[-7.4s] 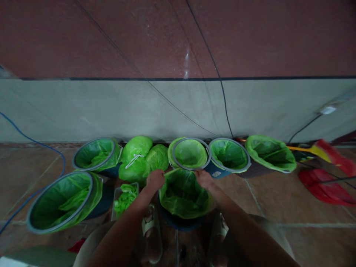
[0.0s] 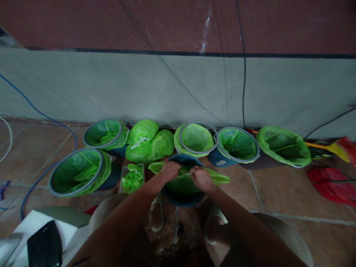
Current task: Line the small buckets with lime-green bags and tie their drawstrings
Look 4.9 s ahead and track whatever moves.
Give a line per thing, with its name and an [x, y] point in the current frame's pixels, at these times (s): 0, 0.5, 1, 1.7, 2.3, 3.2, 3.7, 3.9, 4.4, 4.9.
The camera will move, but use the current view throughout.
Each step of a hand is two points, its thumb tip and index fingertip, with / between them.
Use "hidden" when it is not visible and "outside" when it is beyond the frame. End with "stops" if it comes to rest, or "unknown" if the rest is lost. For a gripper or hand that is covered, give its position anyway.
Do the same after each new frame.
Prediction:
left hand: [177, 172]/[179, 172] [178, 165]/[178, 167] [181, 167]/[180, 170] [180, 168]/[187, 157] [196, 169]/[194, 159] [191, 168]/[194, 168] unknown
right hand: [192, 175]/[190, 177] [191, 170]/[187, 170] [190, 170]/[187, 169] [192, 161]/[190, 162] [211, 149]/[209, 148] [200, 164]/[200, 162] unknown

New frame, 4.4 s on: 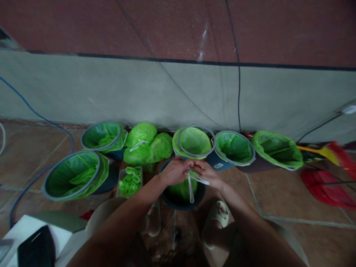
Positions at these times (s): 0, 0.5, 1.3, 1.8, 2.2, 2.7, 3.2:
left hand: [186, 171]/[192, 169] [190, 167]/[188, 169] [188, 158]/[186, 166] [193, 174]/[192, 169] [193, 166]/[192, 170] [188, 169]/[186, 168] [188, 167]/[191, 165]
right hand: [189, 168]/[186, 169] [190, 166]/[190, 168] [196, 161]/[195, 162] [190, 168]/[191, 171] [192, 168]/[188, 166] [189, 172]/[189, 173] [190, 167]/[188, 170]

